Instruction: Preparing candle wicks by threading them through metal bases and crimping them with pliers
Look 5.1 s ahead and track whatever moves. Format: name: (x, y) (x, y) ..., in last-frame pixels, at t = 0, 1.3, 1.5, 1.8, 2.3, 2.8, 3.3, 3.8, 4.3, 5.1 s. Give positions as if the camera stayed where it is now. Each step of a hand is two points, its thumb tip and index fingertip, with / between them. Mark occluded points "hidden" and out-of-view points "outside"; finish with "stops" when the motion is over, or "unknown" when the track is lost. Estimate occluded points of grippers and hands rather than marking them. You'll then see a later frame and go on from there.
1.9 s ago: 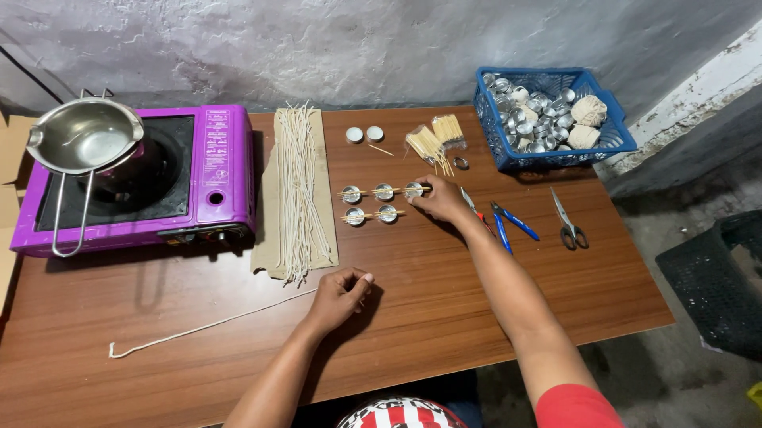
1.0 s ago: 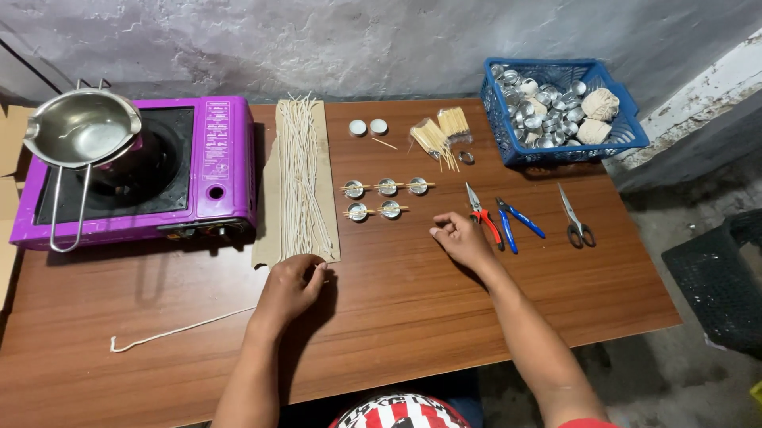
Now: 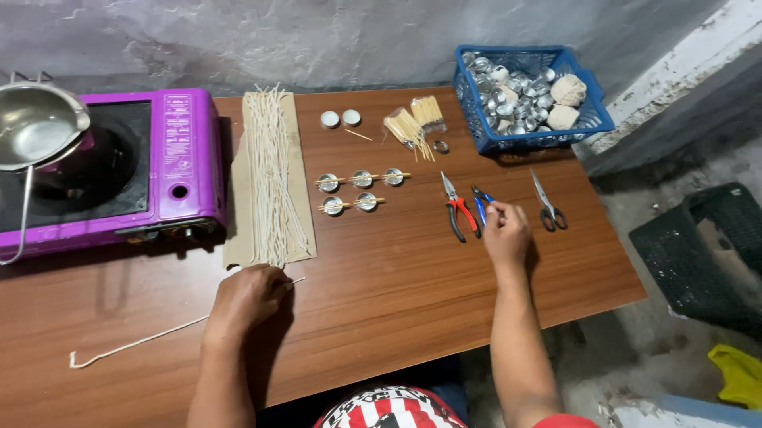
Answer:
black-handled scissors: (547, 204) (501, 202) (447, 209) (363, 261) (337, 294) (327, 293) stops
long white wick string: (185, 326) (196, 322) (197, 321) (199, 319) (202, 313) (206, 311) (205, 315) (209, 316) stops
left hand: (283, 295)/(282, 287) (296, 259)/(296, 255) (296, 261)/(294, 259) (299, 263)/(297, 262) (304, 262)/(300, 263) (310, 264)/(304, 266) (308, 270)/(307, 268) (311, 272)/(311, 268) (313, 279)/(314, 275) (313, 282)/(313, 276)
right hand: (492, 208)/(492, 205) (492, 218)/(506, 202) (440, 232)/(449, 214) (375, 276)/(370, 267) (344, 311)/(342, 297) (333, 311)/(332, 297) stops

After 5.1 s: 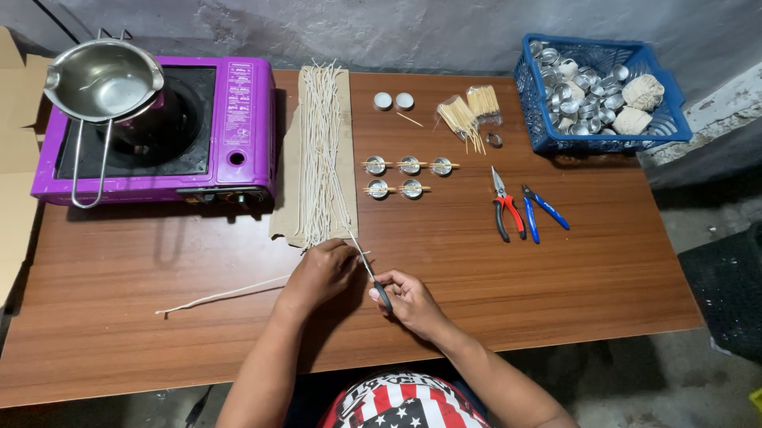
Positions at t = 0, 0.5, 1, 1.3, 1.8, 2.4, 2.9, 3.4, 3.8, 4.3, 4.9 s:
black-handled scissors: (371, 278) (379, 281) (387, 282) (385, 278) (389, 281) (520, 216) (599, 203) (592, 205) stops
long white wick string: (256, 285) (242, 289) (232, 283) stops
left hand: (354, 263)/(355, 256) (346, 260)/(345, 258) (334, 267)/(332, 259) (365, 270)/(365, 255) (363, 259)/(362, 256) (365, 267)/(360, 266) (367, 270)/(363, 267) (365, 268)/(366, 266) (342, 245)/(343, 235) (364, 263)/(364, 257) (356, 256)/(354, 251)
right hand: (373, 295)/(370, 283) (383, 293)/(376, 287) (400, 286)/(381, 264) (398, 284)/(377, 264) (405, 291)/(377, 272) (513, 237)/(518, 209) (592, 216)/(597, 205) (591, 221)/(588, 210) (593, 221)/(588, 212) (494, 158)/(493, 153) (467, 133)/(468, 131)

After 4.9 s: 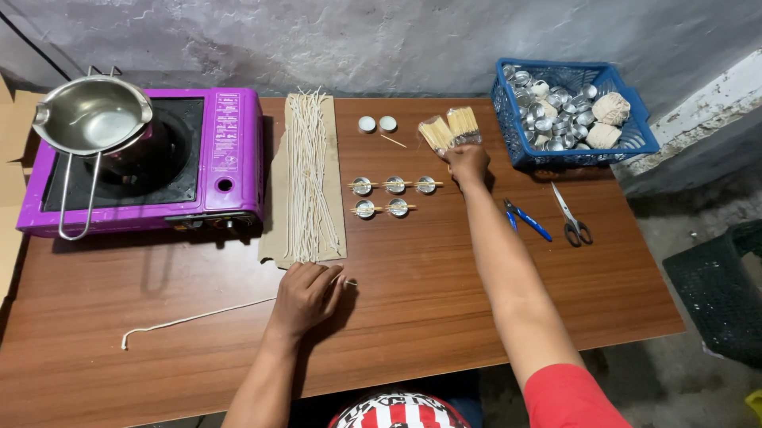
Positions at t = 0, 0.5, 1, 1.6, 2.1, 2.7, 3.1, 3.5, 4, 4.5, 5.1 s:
pair of wooden toothpicks: hidden hidden (457, 159) (394, 244) (385, 270) (380, 267) (383, 269) (383, 269) (380, 267) (382, 269) (377, 278)
left hand: (342, 276)/(341, 271) (341, 275)/(341, 269) (342, 277)/(342, 270) (385, 263)/(384, 251) (382, 266)/(376, 259) (373, 263)/(366, 251) (374, 262)/(367, 254) (376, 264)/(368, 252) (371, 263)/(361, 254) (376, 272)/(375, 265) (366, 285)/(365, 277)
right hand: (447, 152)/(449, 149) (455, 156)/(452, 154) (465, 166)/(461, 166) (405, 256)/(400, 254) (393, 278)/(384, 274) (388, 274)/(383, 268) (391, 276)/(388, 270) (392, 281)/(386, 275) (391, 272)/(384, 265) (393, 273)/(389, 270) (386, 279)/(386, 276)

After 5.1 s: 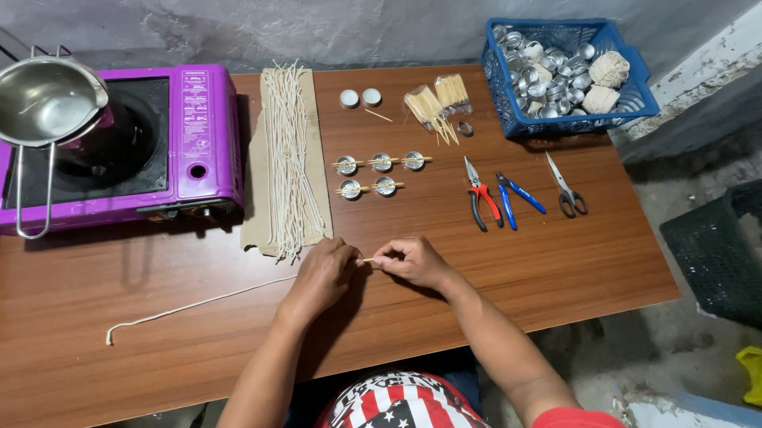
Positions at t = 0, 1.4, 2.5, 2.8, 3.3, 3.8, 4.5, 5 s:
pair of wooden toothpicks: (367, 260) (339, 230) (339, 232) (340, 235) (359, 241) (364, 251) (375, 277) (369, 262)
small clear tape roll: (464, 128) (464, 128) (464, 133) (445, 166) (386, 239) (374, 255) (393, 271) (385, 270)
left hand: (355, 267)/(354, 260) (335, 236)/(335, 236) (335, 236)/(335, 238) (337, 237)/(337, 240) (352, 248)/(357, 243) (361, 254)/(369, 250) (374, 275)/(379, 276) (366, 264)/(372, 259)
right hand: (376, 261)/(375, 258) (536, 161)/(535, 160) (464, 133)/(467, 129) (453, 170)/(453, 160) (394, 242)/(392, 230) (383, 259)/(379, 244) (397, 261)/(385, 266) (394, 261)/(390, 265)

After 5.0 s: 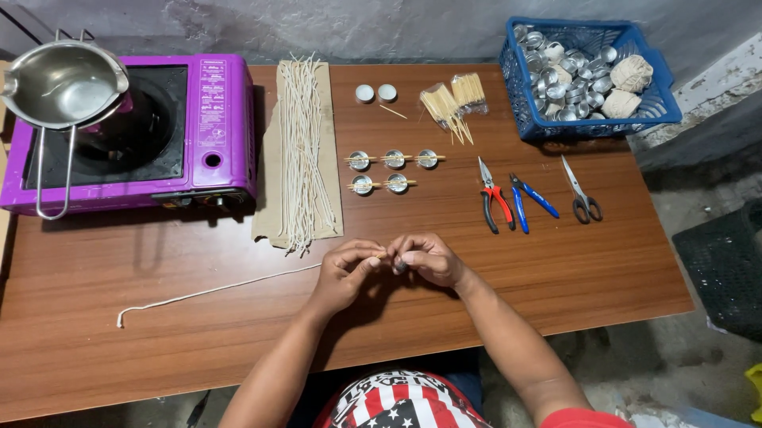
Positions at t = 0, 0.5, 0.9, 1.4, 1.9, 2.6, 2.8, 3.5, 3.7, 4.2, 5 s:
small clear tape roll: (399, 266) (410, 263) (418, 261) hidden hidden hidden hidden hidden hidden hidden hidden
right hand: (406, 258)/(401, 262) (389, 243)/(386, 238) (398, 236)/(398, 230) (396, 240)/(393, 233) (392, 248)/(391, 244) (392, 251)/(391, 243) (389, 246)/(385, 240) (386, 259)/(380, 261) (386, 260)/(381, 263) (385, 261)/(383, 264) (389, 250)/(385, 248)

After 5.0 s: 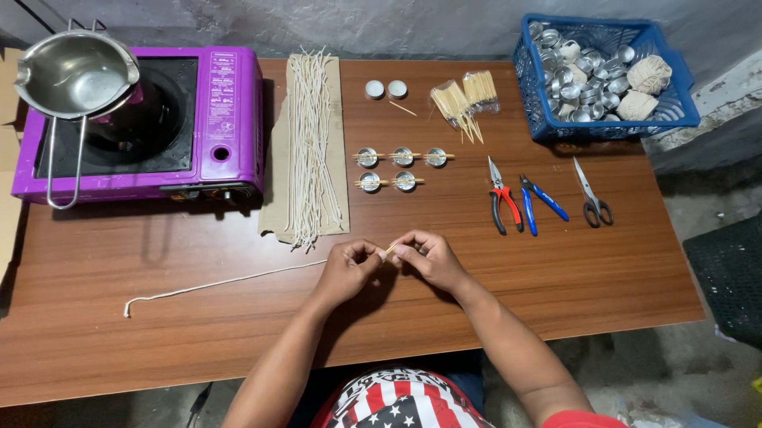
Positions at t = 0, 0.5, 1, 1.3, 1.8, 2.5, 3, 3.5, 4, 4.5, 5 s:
pair of wooden toothpicks: (388, 251) (389, 256) (388, 251) (392, 262) (398, 280) (386, 254) (388, 253) (396, 278) (393, 280) (387, 257) (391, 263)
left hand: (385, 256)/(389, 258) (387, 259)/(391, 259) (383, 255)/(386, 254) (386, 266)/(388, 265) (392, 282)/(394, 284) (384, 258)/(385, 256) (382, 259)/(385, 257) (387, 283)/(391, 283) (390, 282)/(393, 285) (380, 265)/(384, 262) (384, 267)/(385, 267)
right hand: (395, 249)/(390, 247) (395, 254)/(391, 251) (391, 265)/(389, 262) (396, 268)/(393, 266) (397, 274)/(404, 270) (388, 267)/(384, 262) (392, 265)/(388, 262) (396, 272)/(396, 275) (394, 280)/(405, 276) (389, 273)/(388, 266) (394, 270)/(392, 269)

